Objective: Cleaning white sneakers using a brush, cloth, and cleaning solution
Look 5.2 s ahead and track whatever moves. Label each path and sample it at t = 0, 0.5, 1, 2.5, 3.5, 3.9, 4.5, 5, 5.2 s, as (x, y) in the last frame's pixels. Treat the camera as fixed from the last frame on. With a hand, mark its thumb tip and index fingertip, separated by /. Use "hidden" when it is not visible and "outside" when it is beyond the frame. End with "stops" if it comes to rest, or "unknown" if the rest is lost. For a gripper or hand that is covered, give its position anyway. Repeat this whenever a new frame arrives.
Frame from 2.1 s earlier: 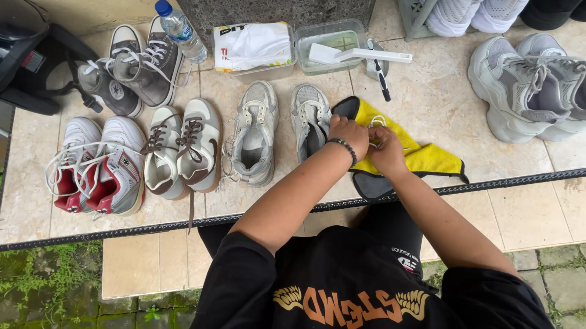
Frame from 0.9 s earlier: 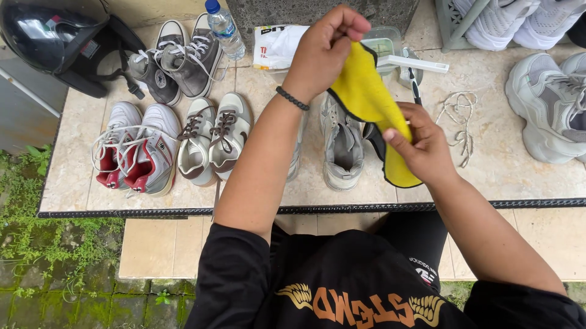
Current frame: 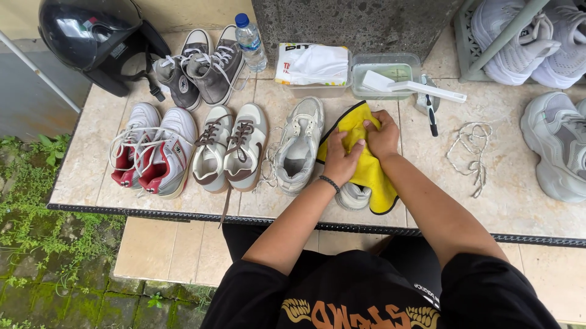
yellow and grey cloth: (363, 155) (383, 172) (379, 184) (370, 175) (373, 173) (380, 170) (383, 163) (407, 174) (429, 153)
unlaced white sneaker: (355, 169) (381, 163) (381, 168) (359, 175) (361, 171) (360, 178) (360, 178) (360, 178) (365, 168)
left hand: (361, 140)/(345, 130) (376, 141)/(359, 132) (360, 139)/(365, 122) (359, 125)/(352, 129) (368, 150)/(364, 148) (360, 158)/(362, 145) (361, 159)/(352, 149) (390, 153)/(394, 132) (356, 180)/(368, 160)
right hand: (367, 120)/(369, 115) (383, 127)/(393, 112) (373, 154)/(390, 119) (385, 120)/(389, 121) (360, 168)/(362, 145) (436, 150)/(418, 141) (395, 141)/(393, 143) (409, 141)/(410, 143) (501, 134)/(465, 115)

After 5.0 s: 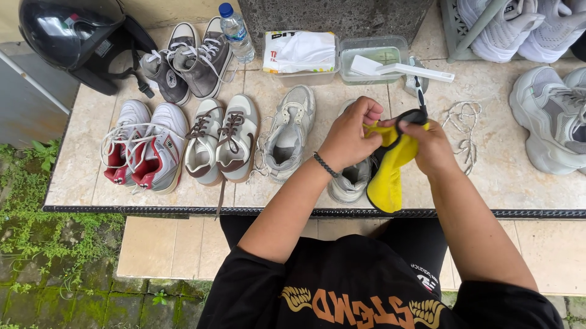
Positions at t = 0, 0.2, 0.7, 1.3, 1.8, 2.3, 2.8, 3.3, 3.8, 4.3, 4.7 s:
yellow and grey cloth: (394, 155) (414, 133) (392, 150) (374, 149) (386, 140) (389, 135) (387, 121) (405, 121) (372, 138) (370, 148) (420, 131)
unlaced white sneaker: (350, 160) (353, 153) (352, 155) (352, 171) (354, 166) (353, 163) (354, 163) (351, 165) (353, 169) (351, 173) (348, 159)
left hand: (376, 135)/(378, 113) (346, 166)/(356, 145) (330, 151)/(332, 144) (353, 130)/(351, 127) (356, 137)/(353, 132) (340, 121)/(344, 126) (337, 124)/(343, 121) (337, 131)/(335, 129) (344, 130)/(346, 132) (354, 135)/(355, 142) (349, 135)/(335, 130)
right hand: (394, 122)/(394, 124) (480, 107)/(445, 91) (381, 132)/(386, 133) (351, 132)/(353, 126) (364, 121)/(379, 109) (376, 116)/(375, 119) (402, 103)/(402, 104) (437, 102)/(420, 97) (350, 117)/(349, 135) (363, 115)/(360, 131) (468, 105)/(444, 102)

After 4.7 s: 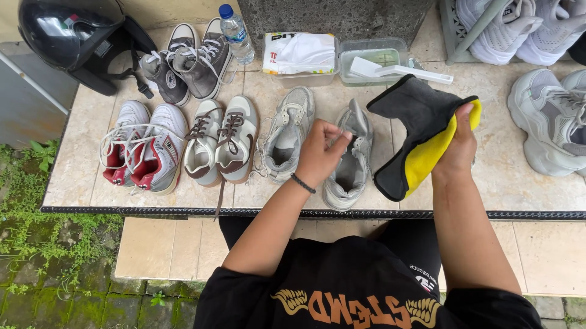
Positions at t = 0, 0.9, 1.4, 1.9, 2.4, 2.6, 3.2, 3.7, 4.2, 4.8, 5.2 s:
yellow and grey cloth: (421, 131) (386, 172) (376, 162) (379, 135) (402, 145) (444, 118) (363, 142) (350, 140) (353, 151) stops
unlaced white sneaker: (349, 158) (344, 148) (346, 145) (351, 145) (345, 145) (343, 143) (347, 147) (352, 146) (359, 149) (363, 147) (363, 146)
left hand: (350, 134)/(336, 130) (357, 179)/(356, 165) (357, 170)/(347, 168) (354, 139)/(350, 151) (380, 185)/(354, 176) (356, 190)/(337, 186) (341, 178)/(329, 174) (331, 171)/(333, 173) (324, 170)/(322, 172) (340, 184)/(340, 140) (342, 168)/(337, 150)
right hand: (469, 105)/(445, 102) (360, 159)/(361, 162) (376, 156)/(368, 151) (399, 123)/(382, 131) (448, 96)/(411, 120) (479, 105)/(455, 75) (336, 148)/(336, 141) (316, 154)/(315, 147) (313, 146)/(328, 157) (321, 169)/(317, 151) (344, 177)/(332, 150)

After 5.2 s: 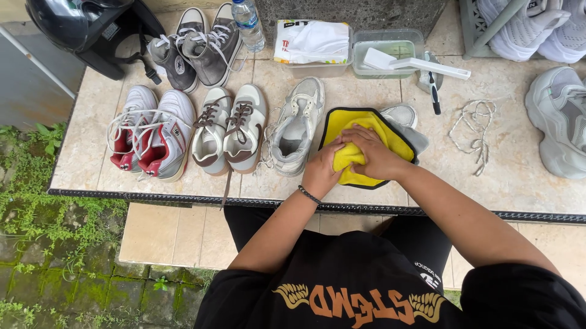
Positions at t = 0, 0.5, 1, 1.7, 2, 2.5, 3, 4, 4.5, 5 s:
yellow and grey cloth: (362, 146) (363, 148) (365, 144) (366, 146) (362, 148) (364, 149) (368, 150) (362, 148) (450, 148) (399, 152)
unlaced white sneaker: (373, 139) (372, 141) (374, 139) (374, 138) (373, 139) (373, 138) (376, 137) (387, 137) (382, 137) (366, 142)
left hand: (350, 160)/(346, 142) (357, 167)/(334, 143) (344, 158)/(336, 150) (348, 163)/(338, 147) (335, 170)/(338, 144) (345, 163)/(341, 151) (355, 157)/(355, 147) (378, 152)/(381, 144) (386, 155)/(380, 136) (353, 147)/(347, 139)
right hand: (351, 169)/(340, 141) (350, 173)/(345, 133) (355, 157)/(345, 144) (354, 158)/(347, 141) (360, 156)/(349, 136) (360, 157)/(348, 136) (364, 155)/(358, 136) (393, 141)/(380, 142) (495, 148)/(492, 117) (383, 135)/(392, 126)

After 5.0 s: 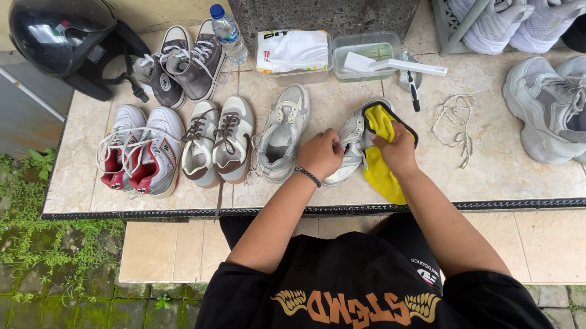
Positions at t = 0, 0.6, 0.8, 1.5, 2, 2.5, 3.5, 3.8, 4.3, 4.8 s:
yellow and grey cloth: (387, 151) (444, 147) (435, 143) (377, 163) (400, 157) (402, 160) (399, 154) (405, 166) stops
left hand: (342, 150)/(336, 143) (351, 144)/(342, 127) (341, 128)/(338, 126) (339, 138)/(348, 107) (344, 137)/(342, 130) (337, 136)/(341, 130) (344, 146)/(335, 122) (343, 131)/(340, 119) (337, 132)/(335, 118) (336, 128)/(334, 113)
right hand: (370, 136)/(378, 126) (470, 112)/(477, 111) (442, 111)/(440, 107) (350, 145)/(349, 138) (393, 134)/(413, 112) (357, 153)/(369, 117) (409, 123)/(408, 115) (361, 141)/(369, 125) (377, 139)/(372, 120) (343, 160)/(351, 124)

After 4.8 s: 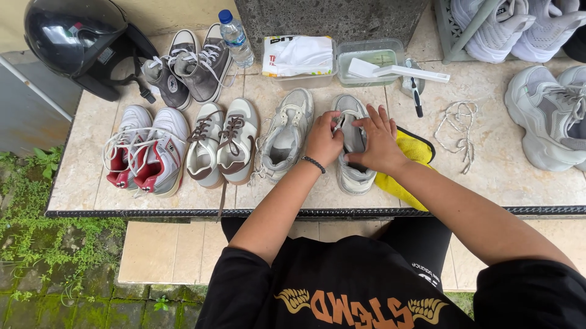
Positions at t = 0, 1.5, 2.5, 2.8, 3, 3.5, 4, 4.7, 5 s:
white long-handled brush: (396, 70) (386, 69) (336, 72) stops
black and white toothbrush: (415, 91) (415, 91) (415, 91) (411, 79) (414, 80) (425, 84) (420, 95) stops
left hand: (338, 130)/(336, 115) (368, 164)/(366, 145) stops
right hand: (344, 161)/(353, 126) (419, 86)/(424, 76) (318, 103)/(318, 75) (402, 98)/(416, 81) (415, 95)/(419, 82) (428, 104)/(426, 90) (424, 114)/(420, 99) stops

